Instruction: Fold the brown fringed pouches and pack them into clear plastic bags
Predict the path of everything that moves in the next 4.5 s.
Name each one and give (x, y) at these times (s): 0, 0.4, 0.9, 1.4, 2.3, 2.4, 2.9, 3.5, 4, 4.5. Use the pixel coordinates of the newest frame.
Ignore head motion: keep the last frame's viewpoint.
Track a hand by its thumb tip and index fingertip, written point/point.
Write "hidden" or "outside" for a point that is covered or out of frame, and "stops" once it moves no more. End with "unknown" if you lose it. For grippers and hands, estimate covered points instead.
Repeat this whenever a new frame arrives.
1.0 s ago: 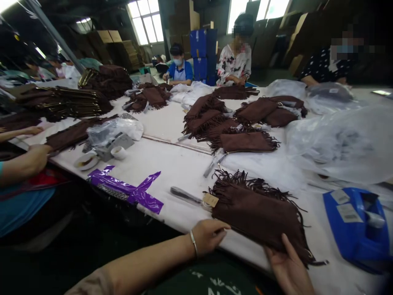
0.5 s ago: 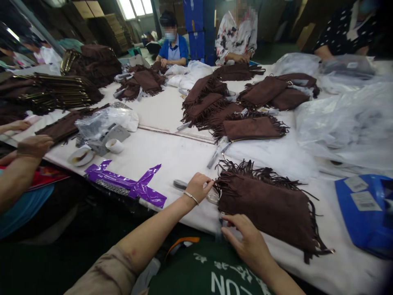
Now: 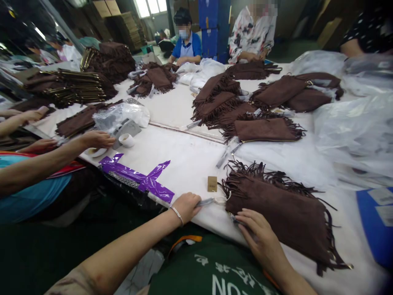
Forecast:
brown fringed pouch with tag: (278, 215) (285, 226) (289, 223) (283, 219) (282, 214) (282, 213) (284, 210) (280, 211) stops
left hand: (202, 208)/(201, 206) (240, 226)/(240, 237) (250, 227)/(252, 241) (222, 211)/(219, 216) (221, 192)/(216, 192) (219, 192)/(215, 192) (246, 193)/(247, 187) (215, 169)/(219, 168) (215, 172)/(218, 170) (215, 177)/(217, 180)
right hand: (243, 229)/(237, 220) (239, 223)/(233, 213) (239, 225)/(234, 212) (234, 233)/(227, 218) (248, 228)/(238, 213) (247, 228)/(238, 214) (247, 235)/(241, 219) (249, 227)/(242, 207) (253, 226)/(245, 206) (261, 218)/(247, 201)

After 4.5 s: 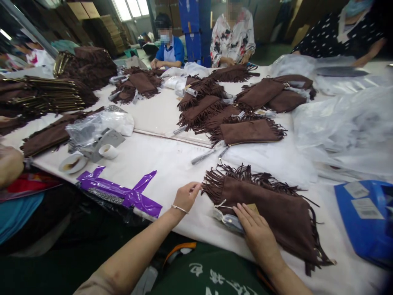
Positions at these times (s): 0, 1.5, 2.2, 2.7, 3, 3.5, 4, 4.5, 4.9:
brown fringed pouch with tag: (265, 215) (276, 210) (285, 212) (288, 213) (280, 213) (264, 209) (263, 191) (268, 197) (273, 218)
left hand: (202, 187)/(205, 189) (267, 234)/(277, 212) (289, 245)/(314, 245) (294, 263)/(312, 264) (240, 191)/(244, 186) (220, 170)/(221, 179) (250, 163)/(253, 178) (250, 226)/(263, 204) (254, 232)/(261, 220)
right hand: (250, 226)/(235, 209) (293, 262)/(280, 242) (317, 236)/(300, 225) (366, 224)/(337, 204) (281, 213)/(278, 196) (345, 225)/(317, 220) (280, 174)/(268, 181) (275, 230)/(263, 208) (315, 197)/(300, 186)

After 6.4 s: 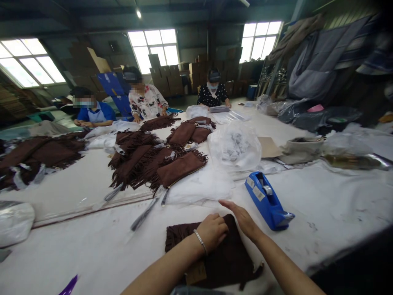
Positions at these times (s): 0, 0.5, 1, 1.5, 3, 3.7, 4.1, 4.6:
brown fringed pouch with tag: (212, 254) outside stops
clear plastic bag with barcode: hidden (204, 188) (202, 190) (200, 190) (197, 179) (196, 151) (191, 170) (167, 192)
left hand: (228, 238)/(228, 235) (194, 197)/(197, 192) (190, 187)/(189, 190) (209, 186)/(206, 183) (181, 175)/(184, 172) (171, 163)/(173, 164) (160, 189)/(159, 178) (161, 246)/(162, 229)
right hand: (232, 206)/(221, 204) (216, 241)/(208, 230) (216, 195)/(212, 191) (213, 186)/(208, 182) (213, 152)/(211, 153) (202, 149)/(194, 148) (177, 175)/(175, 170) (185, 220)/(170, 217)

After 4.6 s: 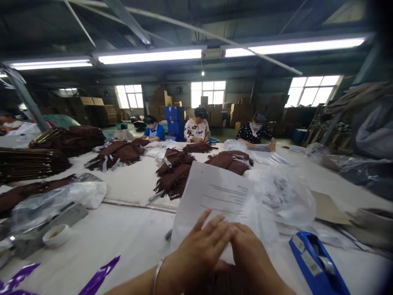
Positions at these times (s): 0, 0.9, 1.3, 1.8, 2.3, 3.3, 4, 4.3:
clear plastic bag with barcode: (218, 209) (239, 260) (250, 234) (246, 184) (276, 218) (245, 244) (195, 197) (204, 196)
small translucent packet: hidden hidden hidden hidden hidden (236, 244) outside outside
left hand: (210, 253)/(212, 239) (183, 255)/(184, 238) (196, 235)/(197, 232) (246, 203)/(248, 199) (208, 214)/(214, 205) (222, 222)/(225, 224) (178, 191)/(178, 189) (187, 189)/(186, 187)
right hand: (231, 241)/(218, 232) outside/(308, 288) unknown

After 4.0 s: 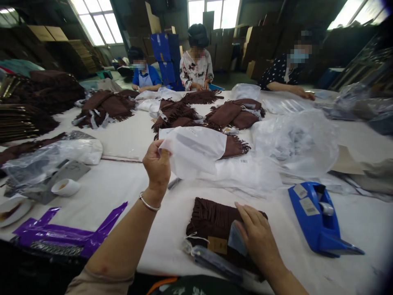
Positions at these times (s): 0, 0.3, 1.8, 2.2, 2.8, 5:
brown fringed pouch with tag: (226, 235) (226, 235) (226, 235) (226, 235) (226, 235) (234, 236)
clear plastic bag with barcode: (192, 152) (202, 151) hidden hidden (272, 189) (239, 222)
left hand: (168, 145)/(167, 143) (180, 142)/(179, 141) unknown
right hand: (239, 223)/(236, 206) (242, 229)/(238, 219) (313, 161)/(306, 163) (285, 162)/(294, 137) (304, 184)/(282, 160) unknown

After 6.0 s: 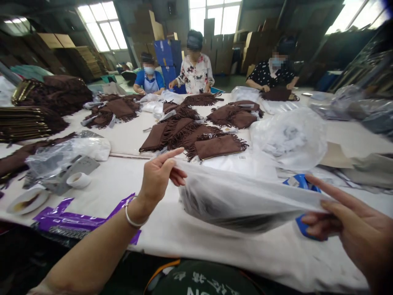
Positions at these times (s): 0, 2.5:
brown fringed pouch with tag: (236, 206) (218, 203)
clear plastic bag with barcode: (243, 197) (219, 219)
left hand: (173, 163)/(179, 151) (171, 251)/(189, 245)

